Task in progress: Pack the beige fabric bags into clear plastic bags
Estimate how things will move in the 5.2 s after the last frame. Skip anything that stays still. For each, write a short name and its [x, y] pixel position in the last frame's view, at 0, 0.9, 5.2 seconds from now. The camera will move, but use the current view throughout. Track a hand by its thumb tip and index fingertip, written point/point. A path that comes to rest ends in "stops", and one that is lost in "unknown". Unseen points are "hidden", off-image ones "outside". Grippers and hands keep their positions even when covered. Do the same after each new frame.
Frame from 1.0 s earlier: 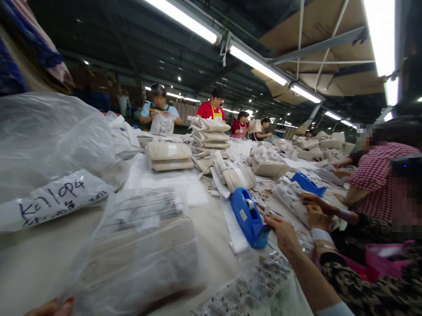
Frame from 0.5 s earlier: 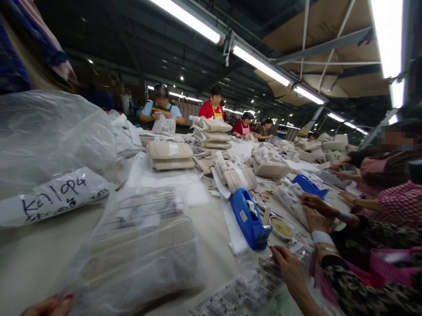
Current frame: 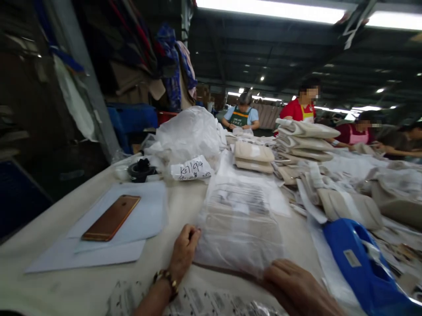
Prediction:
left hand: [201, 230]/[197, 238] [198, 230]/[196, 238] [244, 223]/[244, 223]
right hand: [270, 279]/[271, 295] [224, 216]/[226, 216] [287, 223]/[285, 220]

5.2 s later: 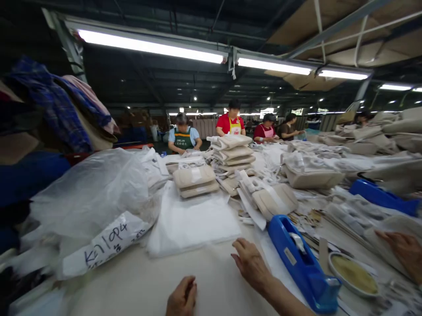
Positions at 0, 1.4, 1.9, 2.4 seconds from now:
large clear plastic bag: [194, 224] [193, 221] [198, 242] [217, 241]
left hand: [191, 286]/[194, 282] [168, 241]/[172, 248] [176, 269]/[174, 268] [213, 240]/[211, 236]
right hand: [234, 253]/[232, 251] [227, 228]/[222, 234] [224, 261]/[226, 256] [267, 202]/[266, 202]

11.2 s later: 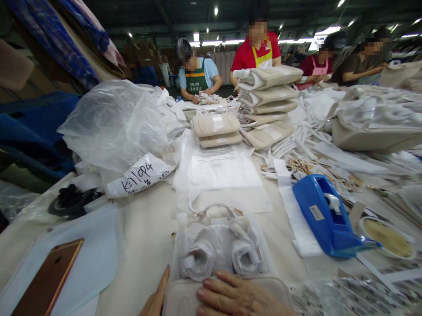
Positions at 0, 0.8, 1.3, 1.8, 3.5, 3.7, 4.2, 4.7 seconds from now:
beige fabric bag with wrapped handles: [223, 276] [217, 262] [214, 245] [232, 249] [234, 266] [236, 269] [242, 271] [235, 287]
small printed clear plastic bag: hidden hidden hidden hidden outside outside outside [294, 279]

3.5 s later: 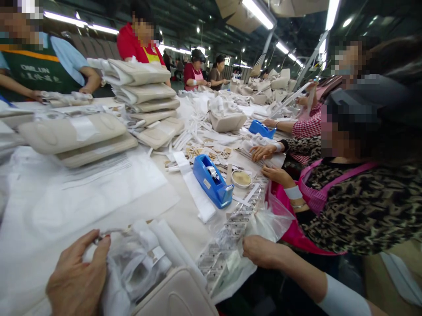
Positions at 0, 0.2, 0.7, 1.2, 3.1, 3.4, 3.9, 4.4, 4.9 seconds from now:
beige fabric bag with wrapped handles: [155, 285] [155, 287] [159, 285] outside outside outside outside outside [120, 302]
small printed clear plastic bag: [232, 250] [235, 245] [253, 239] [159, 264] outside outside [93, 285] [114, 284] [103, 283]
left hand: [103, 236]/[96, 234] [103, 237]/[99, 232] [97, 240]/[93, 233] outside/[139, 240] [58, 261]/[78, 245] outside/[25, 258] [46, 289]/[70, 249] [77, 292]/[108, 274] outside/[101, 295]
right hand: [245, 256]/[248, 261] [253, 247]/[252, 250] [253, 246]/[257, 251] [168, 254]/[159, 254] [91, 258]/[96, 262] [106, 265]/[116, 272] [125, 248]/[126, 254] [127, 265]/[115, 266] outside

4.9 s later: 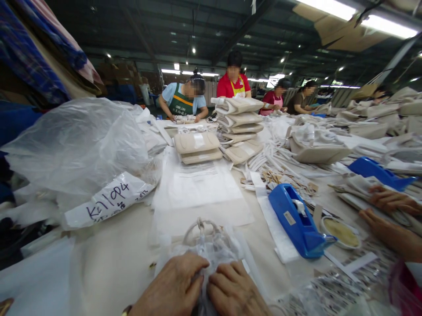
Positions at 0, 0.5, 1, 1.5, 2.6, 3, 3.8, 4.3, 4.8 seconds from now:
beige fabric bag with wrapped handles: [206, 285] [211, 288] [217, 272] [214, 273] [216, 275] [216, 272] [218, 272] [217, 262] [217, 254]
small printed clear plastic bag: [212, 262] [220, 258] [220, 246] [218, 249] [220, 249] [221, 249] [221, 252] [218, 248] [216, 245]
left hand: [195, 274]/[209, 270] [207, 217]/[203, 223] [207, 218]/[204, 224] [206, 218]/[202, 223] [210, 220]/[203, 224] stops
right hand: [212, 288]/[213, 296] [222, 284]/[218, 289] [219, 222]/[213, 221] [223, 229]/[216, 230] [227, 212]/[222, 215] [229, 222]/[220, 222] [236, 237]/[229, 242] [269, 235]/[258, 229] [342, 225]/[334, 224]

